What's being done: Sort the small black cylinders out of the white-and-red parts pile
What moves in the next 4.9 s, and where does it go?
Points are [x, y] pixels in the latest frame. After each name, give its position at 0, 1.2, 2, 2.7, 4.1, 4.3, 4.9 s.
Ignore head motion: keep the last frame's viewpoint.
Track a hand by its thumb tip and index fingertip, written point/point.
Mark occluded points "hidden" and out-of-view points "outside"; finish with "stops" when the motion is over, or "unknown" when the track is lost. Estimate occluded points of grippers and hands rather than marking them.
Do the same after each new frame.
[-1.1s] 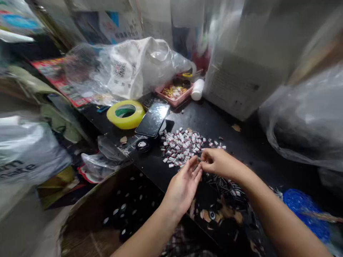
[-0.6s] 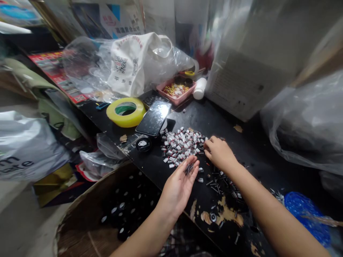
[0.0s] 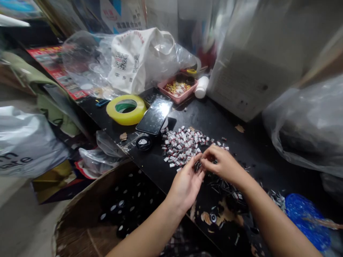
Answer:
bunch of small black cylinders: [197, 167] [207, 179] [209, 173] [214, 169] [222, 165] [220, 162] hidden
left hand: [193, 157]/[199, 154] [205, 172]/[211, 168] [209, 166]/[214, 164] [219, 161]/[222, 161] [223, 160]/[227, 156] [224, 157]/[227, 154] [295, 137]/[302, 138]
right hand: [204, 157]/[204, 158] [230, 159]/[223, 154] [229, 173]/[221, 163] [223, 164]/[219, 159] [240, 159]/[238, 155] [253, 152]/[252, 149] [327, 150]/[319, 145]

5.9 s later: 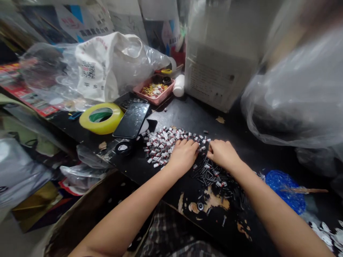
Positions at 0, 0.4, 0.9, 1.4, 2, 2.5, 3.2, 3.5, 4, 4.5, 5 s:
left hand: [197, 151]/[198, 150] [194, 155]/[198, 156] [198, 154]/[200, 154] [189, 165]/[196, 165] [203, 167]/[204, 166] [194, 159]/[194, 159] [184, 150]/[187, 148] [194, 179]/[193, 172] [204, 200]/[204, 188] [203, 188]/[206, 181] [201, 183]/[201, 181]
right hand: [209, 152]/[210, 154] [214, 164]/[204, 158] [211, 165]/[206, 160] [211, 165]/[206, 163] [227, 166]/[224, 163] [220, 171]/[217, 164] [264, 128]/[262, 123] [210, 165]/[205, 162] [217, 193]/[215, 178] [218, 185]/[211, 174] [214, 179]/[210, 178]

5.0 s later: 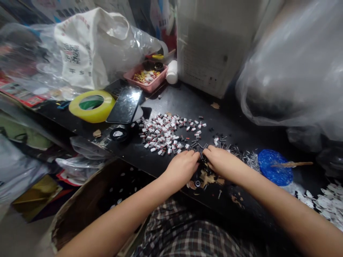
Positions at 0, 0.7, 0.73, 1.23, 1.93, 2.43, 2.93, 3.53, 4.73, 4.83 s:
left hand: [197, 163]/[197, 162] [192, 159]/[192, 159] [192, 158]/[191, 158] [191, 157]/[194, 153] [211, 119]/[214, 121] [186, 156]/[189, 154] [191, 158]/[193, 151] [201, 172]/[205, 170] [173, 149]/[176, 147] [180, 150]/[184, 146]
right hand: [209, 159]/[206, 158] [205, 155]/[202, 154] [205, 155]/[202, 154] [204, 156]/[203, 154] [239, 136]/[233, 136] [207, 146]/[204, 146] [209, 146]/[205, 144] [207, 152]/[204, 150] [206, 159]/[205, 159] [203, 154]/[199, 150]

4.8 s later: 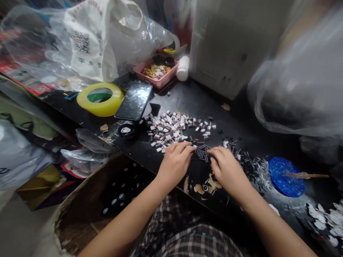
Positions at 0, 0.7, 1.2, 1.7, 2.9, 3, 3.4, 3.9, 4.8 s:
bunch of small black cylinders: [202, 153] [192, 153] [197, 159] [190, 159] [179, 168] [177, 169] [178, 168] hidden hidden
left hand: [190, 152]/[194, 147] [188, 145]/[193, 142] [181, 158]/[184, 152] [183, 170]/[184, 157] [157, 187]/[155, 174] [152, 188]/[154, 177] [167, 178]/[178, 172] [164, 176]/[176, 168] [166, 198]/[170, 185]
right hand: [213, 158]/[209, 153] [190, 159]/[193, 142] [219, 158]/[216, 155] [201, 153]/[198, 152] [170, 174]/[179, 152] [165, 175]/[180, 153] [177, 168]/[177, 159] [177, 167]/[177, 156] [155, 222]/[150, 215]

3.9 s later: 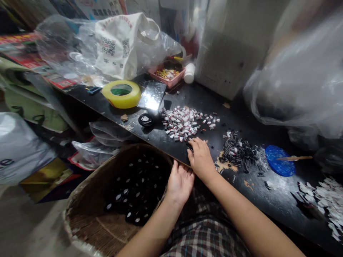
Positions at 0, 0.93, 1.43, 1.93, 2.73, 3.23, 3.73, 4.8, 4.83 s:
left hand: [178, 159]/[187, 152] [179, 179]/[182, 168] [227, 137]/[234, 134] [276, 104]/[281, 106] [230, 163]/[232, 162] [228, 158]/[229, 157] [236, 161]/[234, 161] [236, 159]/[241, 159] [234, 158]/[241, 160]
right hand: [189, 150]/[188, 142] [173, 193]/[169, 188] [262, 173]/[256, 170] unknown

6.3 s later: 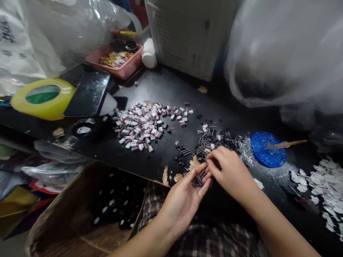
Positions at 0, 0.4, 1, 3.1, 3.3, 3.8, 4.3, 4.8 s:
bunch of small black cylinders: [199, 179] [183, 177] [175, 172] hidden hidden hidden hidden hidden
left hand: [195, 168]/[204, 164] [178, 168]/[188, 162] [170, 166]/[178, 158] [207, 147]/[208, 140] [208, 153]/[211, 145] [210, 153]/[213, 146] [203, 149]/[206, 147] [204, 150]/[205, 149]
right hand: [209, 163]/[207, 164] [200, 165]/[202, 167] [188, 154]/[191, 153] [229, 192]/[222, 196] [225, 192]/[218, 196] [223, 191]/[217, 194] [216, 159]/[214, 153] [220, 168]/[221, 169]

